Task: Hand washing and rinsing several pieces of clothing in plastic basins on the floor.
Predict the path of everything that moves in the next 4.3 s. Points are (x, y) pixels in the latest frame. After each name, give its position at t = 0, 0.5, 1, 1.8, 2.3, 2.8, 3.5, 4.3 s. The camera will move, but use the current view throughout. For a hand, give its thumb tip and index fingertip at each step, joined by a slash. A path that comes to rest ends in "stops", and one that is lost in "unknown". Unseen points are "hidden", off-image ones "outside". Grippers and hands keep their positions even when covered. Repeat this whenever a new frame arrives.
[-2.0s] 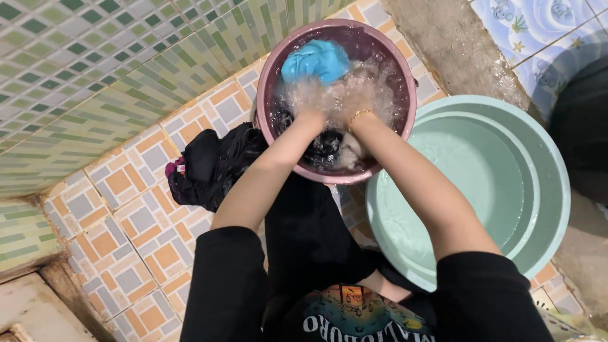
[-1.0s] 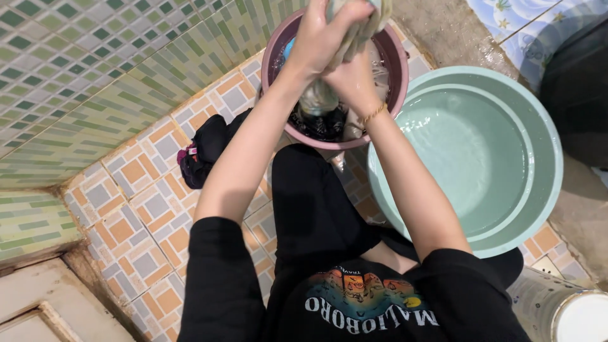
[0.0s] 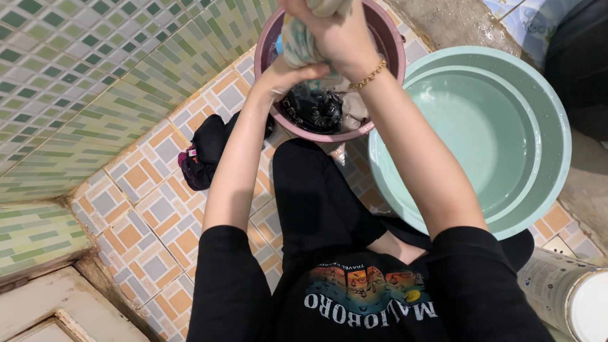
white garment with yellow and teal print: (308, 30) (321, 18) (359, 20) outside (425, 143) (411, 149) stops
bright blue garment: (280, 45) (280, 45) (280, 45) (280, 45) (280, 45) (280, 45) (289, 59) (296, 69)
left hand: (327, 75)/(327, 45) (338, 65)/(329, 41) (344, 64)/(343, 45) (323, 82)/(314, 46) (322, 88)/(307, 58) (320, 101)/(305, 69) (314, 105)/(297, 71) (326, 107)/(312, 95)

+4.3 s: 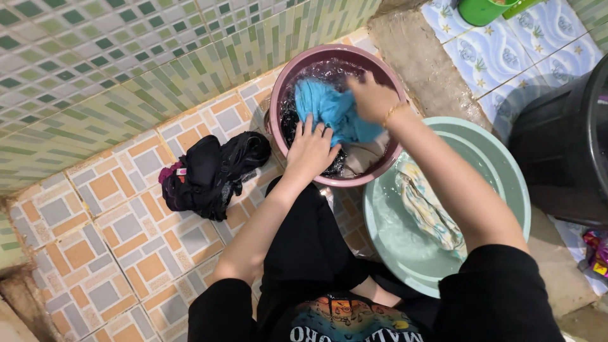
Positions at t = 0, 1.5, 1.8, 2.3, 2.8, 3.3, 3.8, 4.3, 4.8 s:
bright blue garment: (331, 110) (386, 69) (336, 107) (332, 104) (384, 78) (336, 105) (358, 94) (379, 123) (361, 148)
left hand: (339, 144)/(327, 130) (364, 58)/(356, 31) (328, 131)/(322, 104) (330, 137)/(327, 114) (373, 77)/(364, 23) (323, 146)/(324, 115) (353, 115)/(345, 71) (375, 137)/(370, 115) (364, 98)/(351, 62)
right hand: (352, 108)/(348, 74) (415, 37)/(407, 38) (360, 118)/(357, 92) (344, 120)/(339, 103) unknown

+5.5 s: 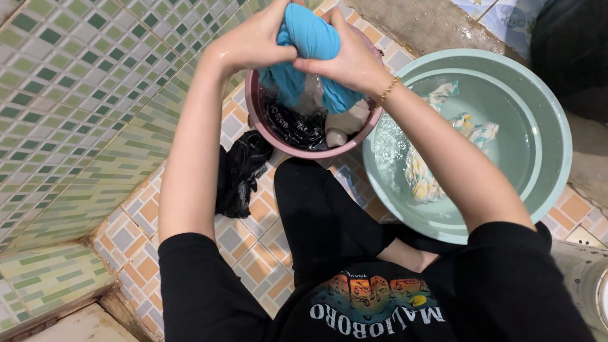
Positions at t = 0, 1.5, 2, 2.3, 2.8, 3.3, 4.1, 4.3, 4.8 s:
bright blue garment: (309, 46) (274, 43) (447, 87) (451, 151) (387, 127) stops
black patterned garment: (296, 125) (296, 125) (296, 125) (296, 125) (273, 122) (279, 115) (287, 97) (292, 99) (249, 48)
left hand: (297, 52)/(303, 6) (277, 55)/(287, 45) (416, 108)/(426, 110) (456, 144)/(457, 144) (263, 72)/(263, 65) (253, 81)/(254, 72) (246, 80)/(252, 70) (248, 80)/(253, 70) (255, 76)/(260, 67)
right hand: (304, 66)/(314, 33) (279, 49)/(290, 13) (424, 83)/(443, 58) (459, 138)/(478, 132) (313, 143)/(304, 126) (296, 133)/(302, 122) (312, 104)/(304, 87) (312, 108)/(310, 98) (309, 28)/(304, 5)

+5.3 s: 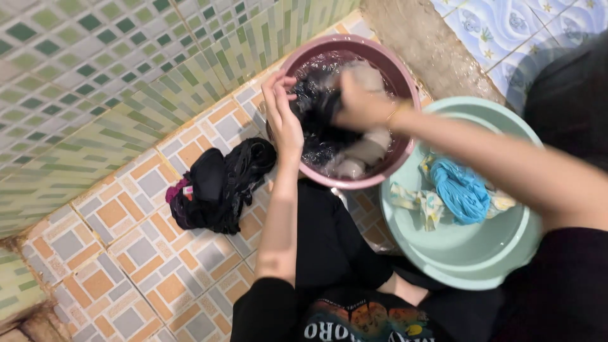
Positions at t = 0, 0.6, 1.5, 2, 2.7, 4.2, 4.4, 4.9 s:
black patterned garment: (321, 114) (313, 108) (323, 107) (321, 105) (350, 118) (404, 115) (405, 106) (389, 114)
left hand: (277, 87)/(284, 72) (287, 92)/(290, 77) (285, 88)/(291, 74) (292, 83)/(295, 68) (291, 84)/(300, 72) (358, 132)/(354, 95) (334, 118)/(330, 88) (354, 94)/(355, 59)
right hand: (341, 116)/(336, 85) (310, 124)/(318, 103) (339, 141)/(317, 113) (322, 124)/(322, 113) (369, 121)/(360, 84) (451, 86)/(456, 71) (480, 101)/(485, 83) (338, 160)/(368, 83)

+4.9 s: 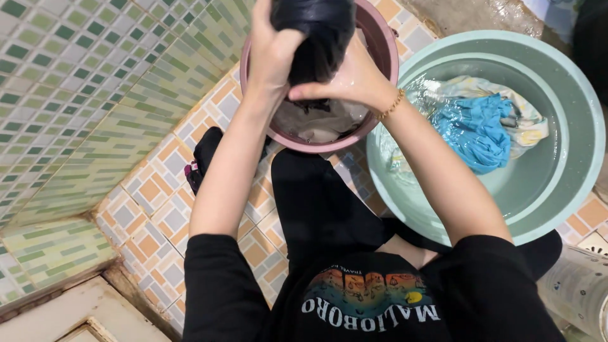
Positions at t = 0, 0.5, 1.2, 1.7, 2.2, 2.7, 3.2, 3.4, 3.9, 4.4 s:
black patterned garment: (313, 33) (304, 46) (287, 49) (309, 39) (441, 125) (403, 138) stops
beige garment: (321, 116) (321, 116) (321, 116) (321, 116) (321, 116) (321, 116) (308, 69) (305, 66) (244, 23) (297, 39)
left hand: (299, 28)/outside (292, 31)/outside (323, 105)/(323, 78) (318, 80)/(318, 60) (283, 52)/(267, 28) (279, 49)/(260, 22) (272, 49)/(258, 25) (272, 47)/(262, 25) (276, 46)/(272, 29) (278, 46)/(270, 31)
right hand: (296, 102)/(309, 11) (289, 79)/(301, 30) (276, 69)/(285, 36) (289, 26)/(307, 2) (425, 132)/(450, 106) (369, 76)/(378, 49) (343, 88)/(342, 54) (343, 97)/(351, 86) (339, 11)/outside (336, 120)/(306, 82)

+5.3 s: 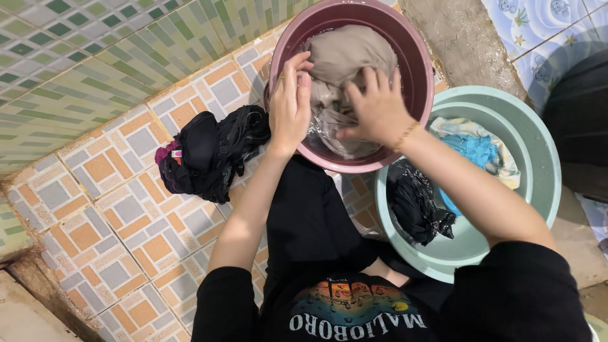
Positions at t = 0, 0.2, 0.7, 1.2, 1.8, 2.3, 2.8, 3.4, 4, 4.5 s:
beige garment: (347, 85) (351, 87) (350, 106) (352, 107) (348, 104) (350, 83) (348, 86) (347, 85) (355, 77) (359, 83)
left hand: (305, 75)/(305, 55) (302, 72)/(304, 53) (300, 75)/(302, 55) (296, 73)/(299, 52) (299, 73)/(301, 53) (299, 70)/(302, 50) (300, 71)/(302, 51) (298, 72)/(301, 53) (298, 70)/(301, 51) (344, 94)/(329, 84)
right hand: (339, 131)/(353, 83) (341, 127)/(342, 96) (320, 63)/(337, 26) (368, 159)/(362, 142) (358, 100)/(351, 83) (342, 146)/(329, 122) (356, 47)/(361, 42) (361, 84)/(352, 85) (314, 140)/(312, 105) (415, 46)/(402, 50)

